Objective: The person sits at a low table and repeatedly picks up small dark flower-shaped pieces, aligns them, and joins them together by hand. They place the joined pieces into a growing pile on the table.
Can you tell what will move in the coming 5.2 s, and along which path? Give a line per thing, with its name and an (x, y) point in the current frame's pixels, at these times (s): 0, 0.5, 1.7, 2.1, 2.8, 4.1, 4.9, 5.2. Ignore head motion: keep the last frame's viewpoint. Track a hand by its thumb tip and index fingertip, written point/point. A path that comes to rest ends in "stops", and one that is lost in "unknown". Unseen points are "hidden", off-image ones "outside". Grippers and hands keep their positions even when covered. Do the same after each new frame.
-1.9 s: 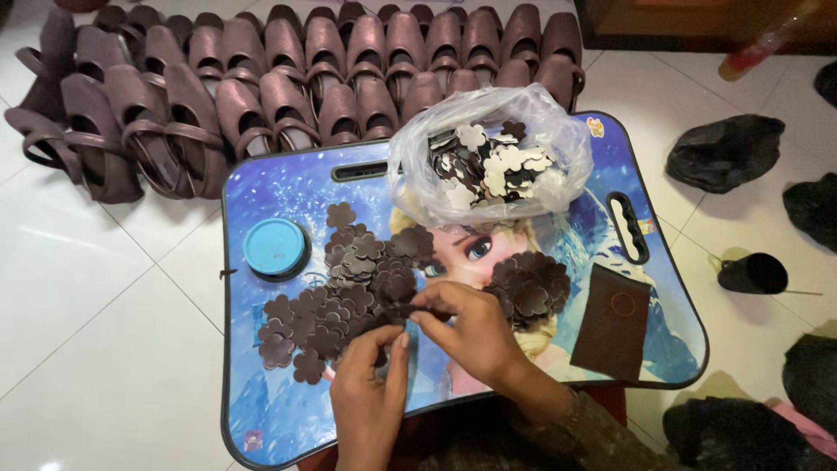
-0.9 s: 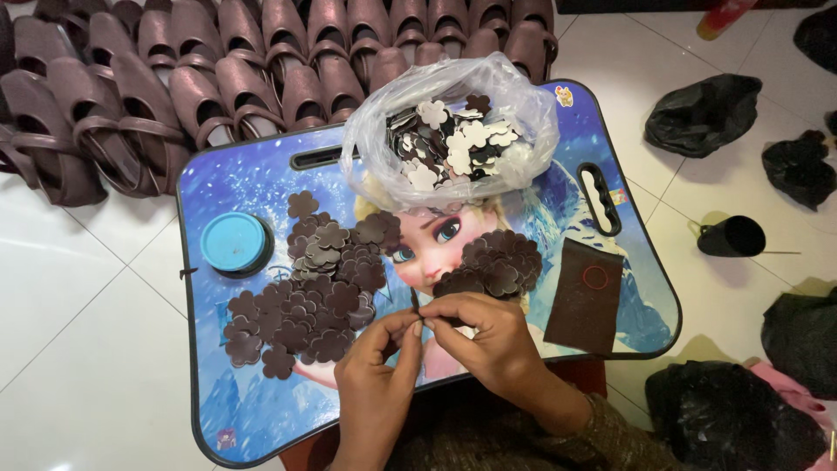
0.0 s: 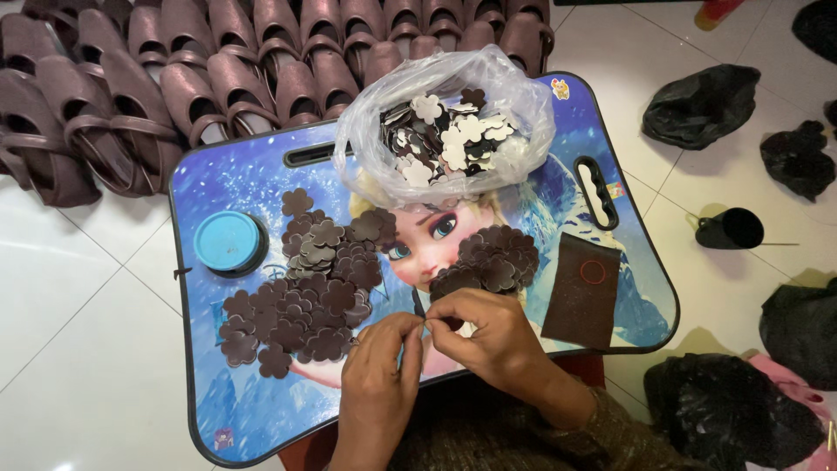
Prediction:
dark brown flower-shaped piece: (418, 305) (418, 310) (425, 318) (440, 317) (454, 286) hidden hidden hidden
left hand: (421, 333)/(415, 327) (427, 332)/(418, 326) (425, 333)/(425, 335) (409, 327)/(406, 323) (430, 307)/(420, 292) (413, 322)/(405, 313) (415, 328)/(414, 318) (419, 333)/(412, 323)
right hand: (435, 325)/(434, 317) (436, 327)/(437, 319) (438, 341)/(433, 324) (466, 315)/(464, 308) (499, 291)/(504, 278) (428, 316)/(425, 302) (434, 322)/(429, 306) (434, 324)/(430, 310)

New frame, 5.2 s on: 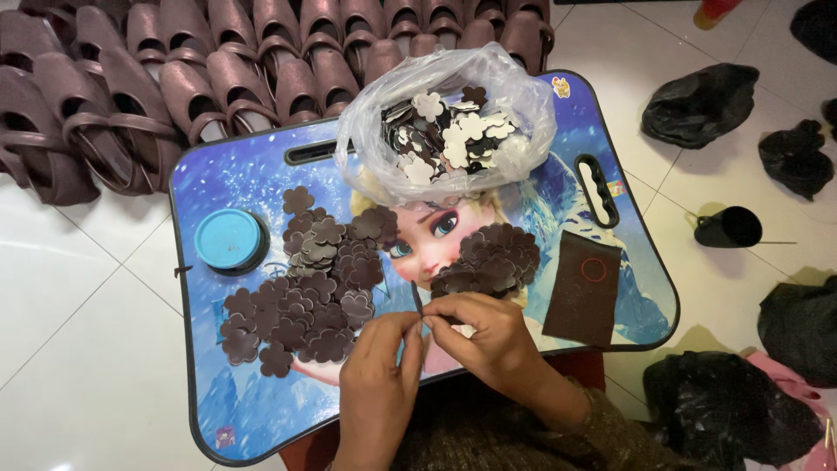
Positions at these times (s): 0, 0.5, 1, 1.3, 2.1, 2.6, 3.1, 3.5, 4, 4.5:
dark brown flower-shaped piece: (417, 300) (418, 301) (428, 295) (429, 298) (429, 307) (467, 283) (465, 286) hidden hidden hidden
dark brown flower-shaped piece: hidden hidden hidden hidden hidden hidden hidden hidden (351, 269) (430, 286)
left hand: (420, 331)/(413, 321) (426, 329)/(418, 321) (421, 325)/(416, 318) (424, 325)/(419, 320) (440, 334)/(426, 328) (380, 301)/(373, 303) (462, 317)/(444, 296) (371, 277)/(355, 255) (351, 283)/(343, 284) (424, 317)/(421, 303)
right hand: (435, 322)/(431, 308) (434, 318)/(435, 308) (436, 322)/(439, 310) (439, 323)/(441, 313) (441, 318)/(435, 319) (486, 291)/(487, 284) (502, 298)/(496, 276) (414, 319)/(415, 303) (409, 323)/(410, 309) (440, 311)/(438, 300)

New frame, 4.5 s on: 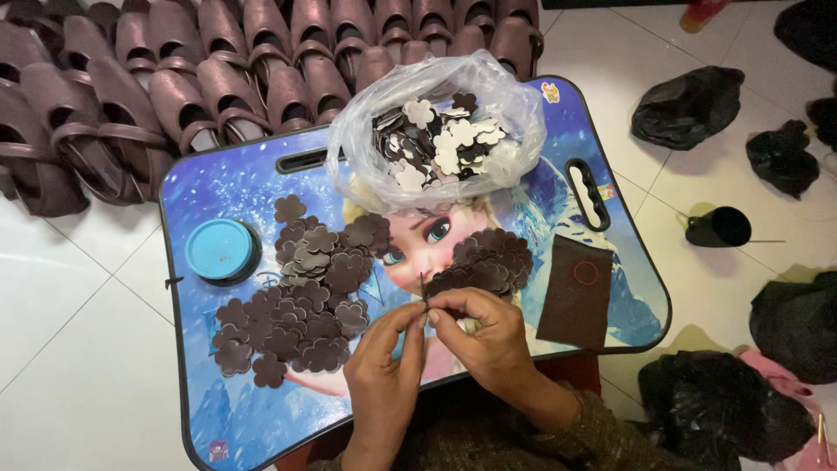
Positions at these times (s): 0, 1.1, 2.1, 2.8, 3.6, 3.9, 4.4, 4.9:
dark brown flower-shaped piece: (424, 292) (429, 297) (427, 302) (447, 312) (499, 276) (484, 280) hidden hidden
dark brown flower-shaped piece: hidden hidden hidden hidden hidden hidden (347, 269) (406, 298)
left hand: (418, 323)/(415, 309) (421, 327)/(416, 318) (436, 334)/(423, 326) (428, 317)/(420, 314) (399, 284)/(389, 268) (396, 289)/(387, 276) (339, 277)/(328, 267) (393, 316)/(388, 303)
right hand: (435, 317)/(433, 305) (434, 324)/(440, 314) (444, 321)/(444, 315) (466, 315)/(471, 308) (516, 286)/(519, 269) (511, 299)/(510, 279) (466, 321)/(465, 305) (420, 331)/(419, 313)

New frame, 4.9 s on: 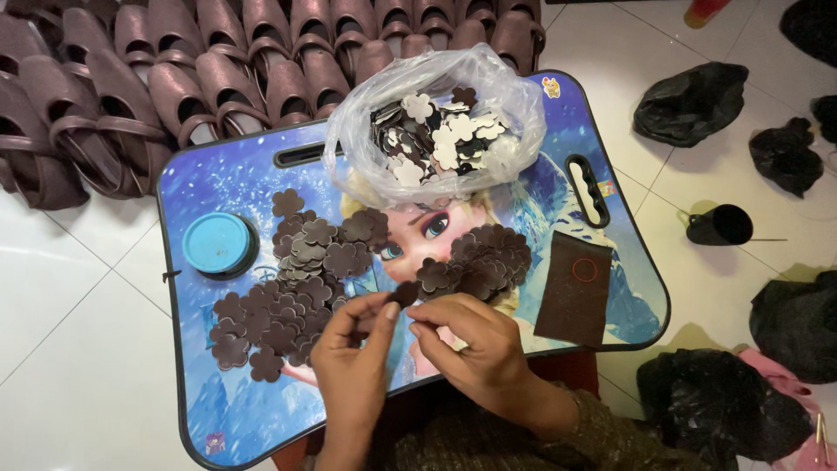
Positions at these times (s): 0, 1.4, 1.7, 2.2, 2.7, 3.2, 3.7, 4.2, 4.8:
dark brown flower-shaped piece: (404, 294) (416, 289) (414, 288) (420, 293) (419, 293) (428, 297) (433, 304) (433, 308) (423, 305)
left hand: (391, 312)/(386, 299) (412, 322)/(408, 307) (414, 327)/(415, 310) (393, 319)/(387, 308) (420, 327)/(412, 313) (419, 329)/(415, 316) (422, 334)/(419, 318) (426, 332)/(421, 323) (424, 327)/(417, 321)
right hand: (418, 327)/(416, 308) (425, 319)/(426, 303) (431, 320)/(431, 309) (441, 312)/(435, 311) (435, 320)/(438, 315) (437, 323)/(437, 317) (440, 326)/(443, 321) (437, 331)/(444, 326) (439, 322)/(438, 313)

